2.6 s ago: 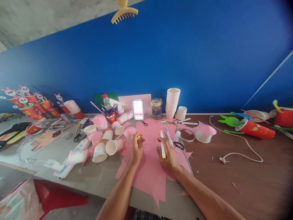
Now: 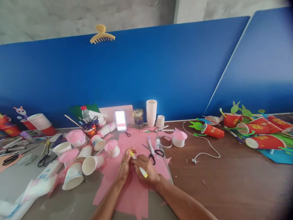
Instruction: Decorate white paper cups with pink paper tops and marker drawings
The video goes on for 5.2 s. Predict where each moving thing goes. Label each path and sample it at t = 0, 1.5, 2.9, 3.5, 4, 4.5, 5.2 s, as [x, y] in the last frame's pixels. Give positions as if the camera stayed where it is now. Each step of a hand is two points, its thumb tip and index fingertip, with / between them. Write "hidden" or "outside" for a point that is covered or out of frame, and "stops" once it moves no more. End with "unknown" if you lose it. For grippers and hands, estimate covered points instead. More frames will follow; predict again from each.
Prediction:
white marker with yellow end: [142, 170] [149, 152] [152, 151] [144, 158] stops
yellow marker cap: [132, 154] [151, 142] [154, 141] [142, 147] stops
pale blue glue tube: [157, 144] [157, 144] hidden hidden hidden [132, 153] [128, 153]
left hand: [130, 151]/[134, 150] [131, 157]/[134, 154] [130, 157]/[130, 153] [132, 157]/[134, 154] [134, 158]/[134, 148] [132, 156]/[135, 150] unknown
right hand: [136, 165]/[129, 163] [151, 157]/[146, 148] [154, 153]/[149, 147] [165, 144]/[163, 136] [150, 148]/[144, 145] [146, 152]/[143, 143] [152, 147]/[150, 141]

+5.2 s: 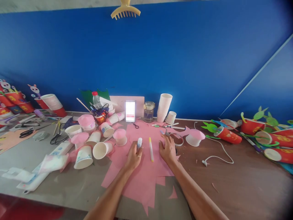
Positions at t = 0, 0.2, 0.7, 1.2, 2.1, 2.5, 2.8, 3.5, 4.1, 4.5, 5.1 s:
pale blue glue tube: [143, 144] [142, 144] [142, 145] [142, 145] [141, 144] [139, 144] [142, 145] [147, 149] [150, 149] stops
small green piece: hidden hidden hidden [155, 130] [153, 138] stops
right hand: [162, 142]/[160, 135] [162, 139]/[160, 134] [158, 128]/[154, 126] [155, 129]/[152, 128] [150, 137]/[147, 133] [173, 145]/[171, 144] [170, 155]/[170, 152] [158, 143]/[160, 141] [158, 145]/[158, 142] stops

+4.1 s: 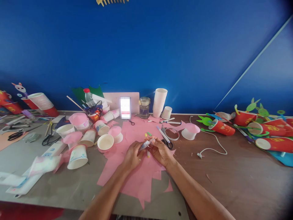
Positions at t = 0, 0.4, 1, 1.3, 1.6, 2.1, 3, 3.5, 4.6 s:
yellow marker cap: [146, 135] [146, 135] [146, 135] [146, 135] [146, 135] [146, 135] [146, 135] [146, 135] [148, 142]
pale blue glue tube: [145, 145] [145, 146] [146, 146] [146, 146] [146, 147] [144, 144] [145, 145] [169, 138] [175, 144]
left hand: [143, 149]/[146, 146] [143, 149]/[146, 145] [142, 150]/[146, 145] [142, 150]/[146, 145] [142, 150]/[146, 146] [141, 148]/[144, 147] [146, 149]/[146, 147] [135, 142]/[136, 140] [136, 145]/[140, 139]
right hand: [152, 141]/[153, 138] [152, 141]/[153, 138] [151, 141]/[153, 139] [149, 142]/[152, 140] [147, 144]/[149, 140] [144, 149]/[144, 137] [149, 146]/[147, 138] [168, 138]/[165, 134] [151, 152]/[145, 152]

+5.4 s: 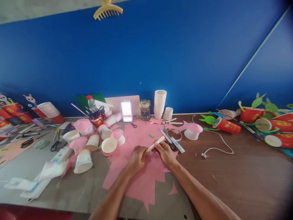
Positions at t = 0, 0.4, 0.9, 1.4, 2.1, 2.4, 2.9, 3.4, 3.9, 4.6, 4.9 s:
white marker with yellow end: [156, 144] [156, 144] [153, 145] [154, 145] [154, 143] [199, 129] [163, 145] [146, 163] [150, 160] [156, 156] [156, 154]
left hand: [147, 151]/[149, 155] [148, 151]/[147, 158] [148, 151]/[149, 159] [149, 149]/[149, 159] [151, 151]/[151, 158] [146, 148]/[147, 157] [129, 138]/[131, 140] [126, 141]/[128, 141] [129, 142]/[132, 142] [130, 146]/[134, 145] [129, 147]/[131, 148]
right hand: [154, 143]/[153, 146] [155, 142]/[155, 147] [155, 142]/[156, 147] [156, 142]/[156, 147] [148, 146]/[151, 154] [187, 125]/[184, 133] [159, 143]/[158, 140] [147, 165]/[141, 157] [150, 161]/[144, 157] [149, 156]/[144, 149] [149, 155]/[144, 148]

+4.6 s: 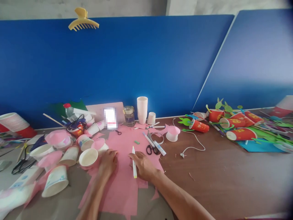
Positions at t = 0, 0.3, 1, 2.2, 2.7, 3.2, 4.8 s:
white marker with yellow end: [134, 163] [135, 162] [141, 149] [132, 162] [131, 163] stops
yellow marker cap: hidden hidden [131, 161] [127, 154] stops
left hand: [114, 156]/[118, 154] [112, 157]/[115, 157] [133, 161]/[131, 160] [122, 154]/[121, 146] [117, 154]/[119, 147] [113, 162]/[116, 155] unknown
right hand: [133, 164]/[127, 158] [133, 163]/[127, 156] [142, 153]/[138, 141] [135, 164]/[128, 158] [134, 166]/[126, 159] stops

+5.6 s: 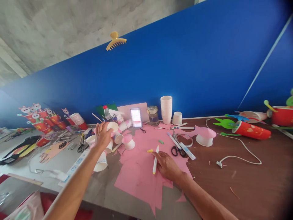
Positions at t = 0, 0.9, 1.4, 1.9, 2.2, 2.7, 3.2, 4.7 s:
left hand: [110, 132]/[113, 131] [118, 148]/[123, 145] [118, 145]/[122, 145] [139, 138]/[141, 139] [154, 135]/[151, 136] [148, 135]/[146, 135] unknown

